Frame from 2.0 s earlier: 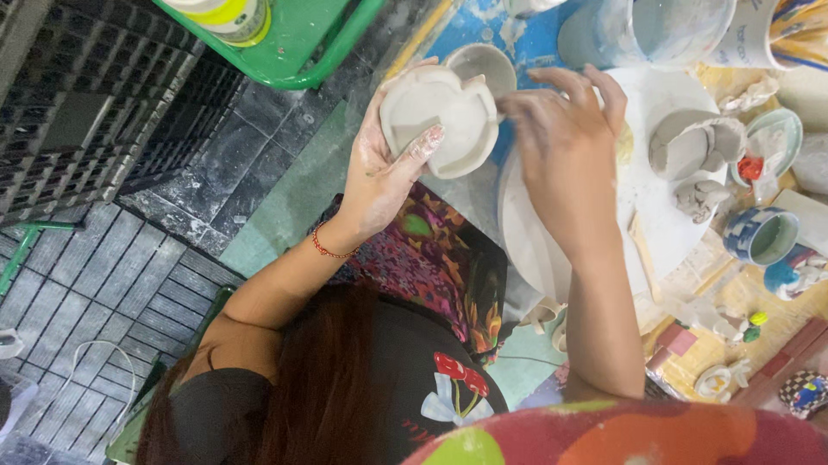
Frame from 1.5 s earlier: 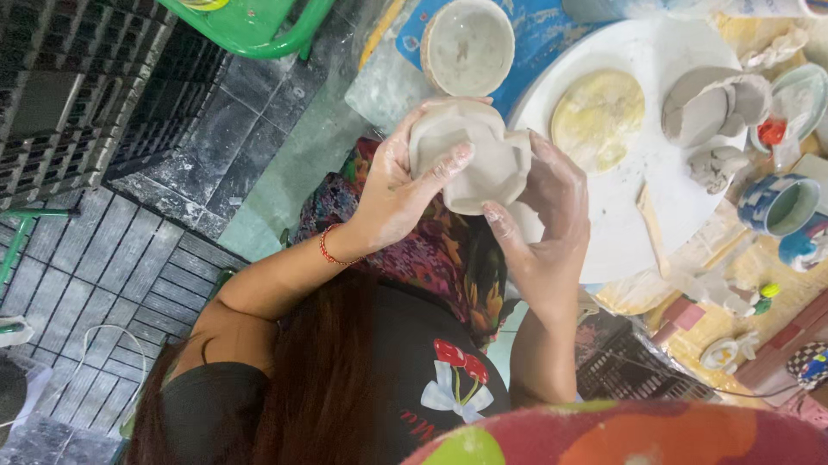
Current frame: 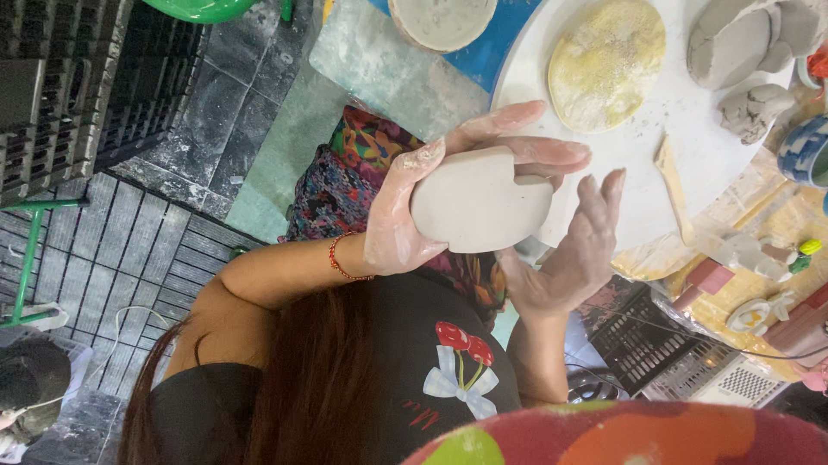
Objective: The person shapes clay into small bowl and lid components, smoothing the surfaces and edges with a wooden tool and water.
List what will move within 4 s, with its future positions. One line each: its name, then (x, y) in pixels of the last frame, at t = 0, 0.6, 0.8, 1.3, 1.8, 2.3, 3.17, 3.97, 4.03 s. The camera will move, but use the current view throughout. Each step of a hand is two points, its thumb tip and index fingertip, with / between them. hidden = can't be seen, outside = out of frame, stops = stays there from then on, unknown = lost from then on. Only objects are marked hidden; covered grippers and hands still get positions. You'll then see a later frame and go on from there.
apple-shaped shallow clay dish: (479, 200) (502, 249) (541, 241) (670, 242) (634, 228) (600, 214) stops
round yellow sponge: (605, 65) (605, 65) (605, 65) (605, 65) (605, 65) (605, 65) (605, 65) (605, 65) (613, 84)
left hand: (434, 141)/(533, 120) (512, 255)/(550, 216) (544, 249)/(583, 202) (579, 292)/(622, 266) (637, 270)/(686, 239) (599, 260)/(630, 233) (407, 69)/outside (591, 157)/(641, 50) (588, 156)/(639, 51)
right hand: (495, 235)/(580, 196) (481, 277)/(565, 234) (587, 233)/(609, 216) (628, 201)/(641, 202) (690, 225)/(686, 242) (695, 174)/(714, 198) (524, 11)/outside (688, 198)/(736, 179) (689, 196)/(743, 177)

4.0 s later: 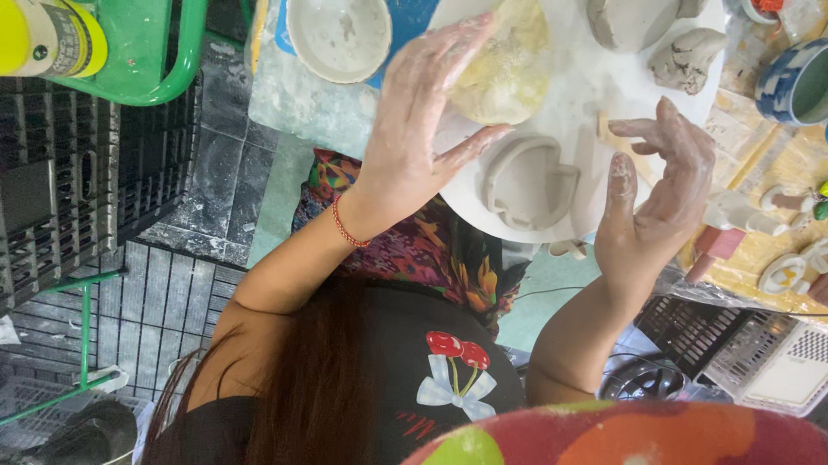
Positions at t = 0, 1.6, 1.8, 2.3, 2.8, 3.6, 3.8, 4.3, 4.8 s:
wooden modeling knife: (612, 137) (612, 137) (612, 137) (625, 163) (515, 135) (337, 102) (333, 97) (333, 67) (344, 85)
small white water bowl: (339, 31) (339, 31) (339, 31) (339, 31) (339, 31) (339, 31) (339, 31) (365, 34) (375, 54)
left hand: (498, 135)/(481, 29) (432, 88)/(420, 27) (451, 121)/(454, 67) (505, 167)/(519, 105) (505, 172)/(507, 86) (310, 84)/(335, 79) (307, 76)/(331, 73) (312, 59)/(334, 70) (318, 79)/(367, 83)
right hand: (615, 150)/(657, 119) outside (733, 94)/(700, 106) (628, 181)/(647, 170) (558, 162)/(575, 144) (371, 27)/(400, 3) (371, 30)/(397, 11) (377, 24)/(395, 10) (421, 28)/(393, 13)

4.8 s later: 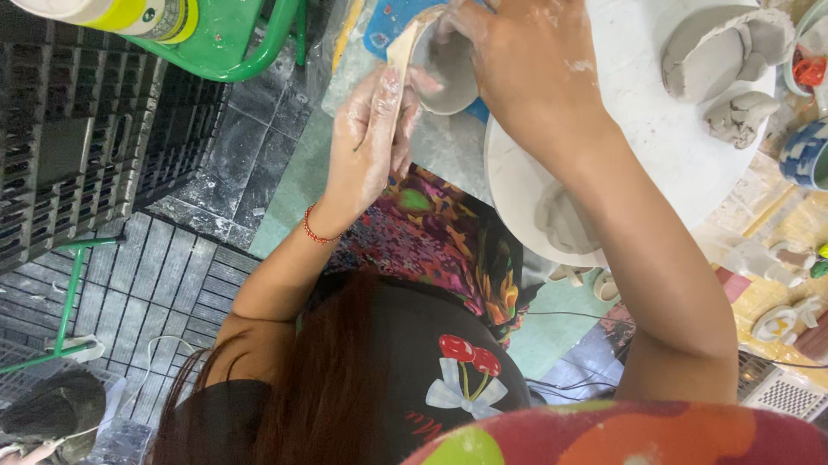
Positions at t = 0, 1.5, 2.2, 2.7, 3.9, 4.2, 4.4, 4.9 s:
wooden modeling knife: (395, 88) (483, 169) (486, 167) (492, 171) (530, 164) (531, 164) (526, 165) (513, 173)
small white water bowl: (441, 65) (457, 124) stops
left hand: (388, 80)/(430, 91) (466, 163)/(463, 128) (460, 152)/(466, 141) (464, 151)/(468, 147) (451, 154)/(474, 130) (462, 146)/(444, 133) (474, 154)/(484, 119) (486, 168)/(487, 147)
right hand: (492, 47)/(468, 30) (500, 205)/(502, 173) (502, 205)/(505, 178) (510, 210)/(514, 189) (557, 196)/(553, 166) (555, 196)/(553, 165) (551, 195)/(552, 166) (539, 206)/(535, 179)

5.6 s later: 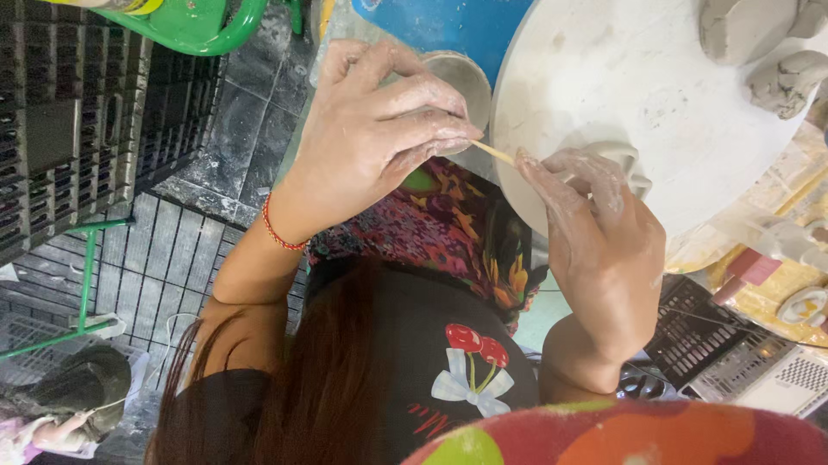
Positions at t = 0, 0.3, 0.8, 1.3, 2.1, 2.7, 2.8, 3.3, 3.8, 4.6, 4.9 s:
apple-shaped shallow clay dish: (615, 168) (615, 168) (615, 168) (615, 168) (615, 168) (615, 168) (615, 168) (637, 198) (772, 151) (760, 140) (760, 140)
wooden modeling knife: (499, 155) (496, 161) (710, 179) (698, 171) (623, 124) (720, 162) (733, 182) (692, 211) outside (606, 159) (602, 160)
small white water bowl: (450, 93) (450, 93) (450, 93) (450, 93) (450, 93) (450, 93) (450, 93) (450, 93) (450, 93) (466, 108) (469, 105)
round white pottery turntable: (651, 96) (651, 96) (651, 96) (651, 96) (651, 96) (651, 96) (651, 96) (651, 96) (651, 96) (644, 111) (644, 113)
left hand: (442, 142)/(465, 134) (456, 154)/(456, 132) (481, 173)/(460, 56) (503, 207)/(502, 42) (506, 210)/(493, 49) (520, 227)/(491, 90) (522, 222)/(493, 90) (528, 227)/(496, 95) (481, 179)/(416, 47) (487, 155)/(437, 40) (493, 153)/(455, 37)
right hand: (554, 200)/(527, 165) (547, 205)/(532, 170) (715, 212)/(730, 192) (700, 199)/(712, 187) (635, 151)/(642, 136) (722, 198)/(721, 189) (704, 216)/(711, 206) (574, 208)/(702, 180) (743, 187)/(813, 178) (612, 195)/(626, 183) (607, 195)/(622, 183)

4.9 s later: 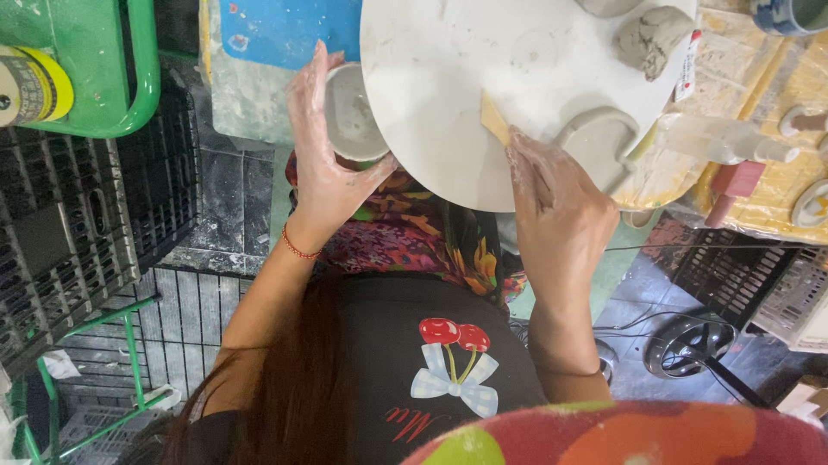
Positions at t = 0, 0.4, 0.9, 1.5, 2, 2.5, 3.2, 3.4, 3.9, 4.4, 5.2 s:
wooden modeling knife: (498, 125) (532, 142) (582, 86) (441, 122) (418, 130) (491, 131) (505, 158) (425, 166) (531, 100) (460, 116) (535, 58)
small white water bowl: (357, 114) (352, 112) (350, 111) (359, 124) (358, 126) (359, 128) (362, 132) (364, 132) (363, 132) (359, 131) (353, 116)
left hand: (410, 150)/(316, 58) (407, 144)/(342, 67) (403, 146)/(359, 76) (414, 156)/(353, 79) (413, 153)/(351, 77) (412, 155)/(356, 85) (408, 159)/(359, 88) (407, 160)/(359, 86) (408, 158)/(357, 88) (406, 155)/(341, 88) (404, 153)/(334, 69)
right hand: (516, 157)/(525, 141) (548, 170)/(556, 157) (602, 113)/(603, 99) (467, 144)/(470, 132) (457, 158)/(451, 142) (515, 153)/(521, 145) (520, 183)/(528, 171) (449, 194)/(448, 179) (552, 124)/(555, 108) (496, 149)/(494, 128) (567, 90)/(569, 58)

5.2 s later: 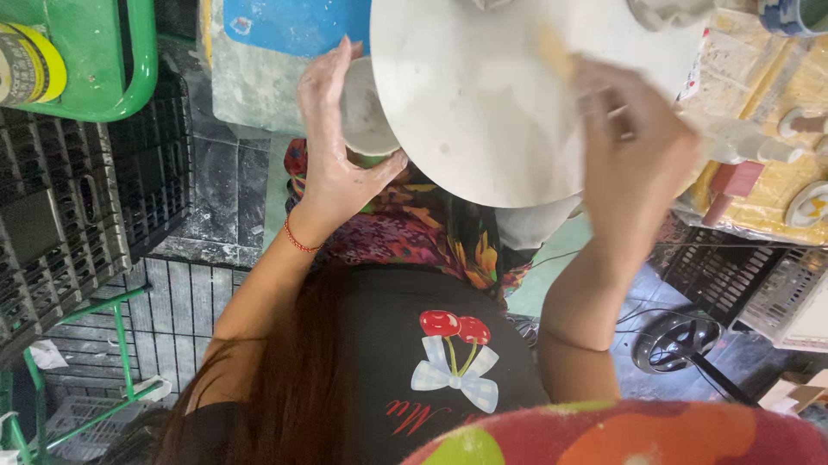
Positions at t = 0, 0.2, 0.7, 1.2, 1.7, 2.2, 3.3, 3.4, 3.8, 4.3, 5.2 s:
wooden modeling knife: (556, 54) (588, 20) (523, 72) (502, 111) (474, 111) (480, 82) (481, 70) (457, 74) (558, 46) (481, 11) (689, 146)
small white water bowl: (367, 108) (368, 113) (363, 113) (376, 129) (374, 131) (370, 128) (347, 89) (349, 86) (348, 87) (348, 87) (343, 83)
tall-walled rough clay bowl: (492, 4) (492, 4) (492, 4) (492, 4) (492, 4) (492, 4) (492, 4) (492, 4) (492, 4) (468, 7) (643, 99)
left hand: (416, 148)/(351, 60) (418, 152)/(367, 61) (416, 150)/(367, 64) (418, 162)/(364, 77) (415, 164)/(336, 72) (409, 160)/(329, 75) (395, 124)/(294, 39) (399, 123)/(301, 37) (398, 123)/(303, 35) (400, 125)/(310, 34) (402, 121)/(294, 32)
right hand: (587, 89)/(591, 56) (622, 49)/(617, 27) (563, 95)/(560, 75) (537, 140)/(537, 119) (510, 141)/(507, 118) (509, 114)/(513, 96) (514, 104)/(507, 83) (490, 104)/(485, 87) (474, 90)/(531, 74) (440, 34)/outside (623, 159)/(656, 136)

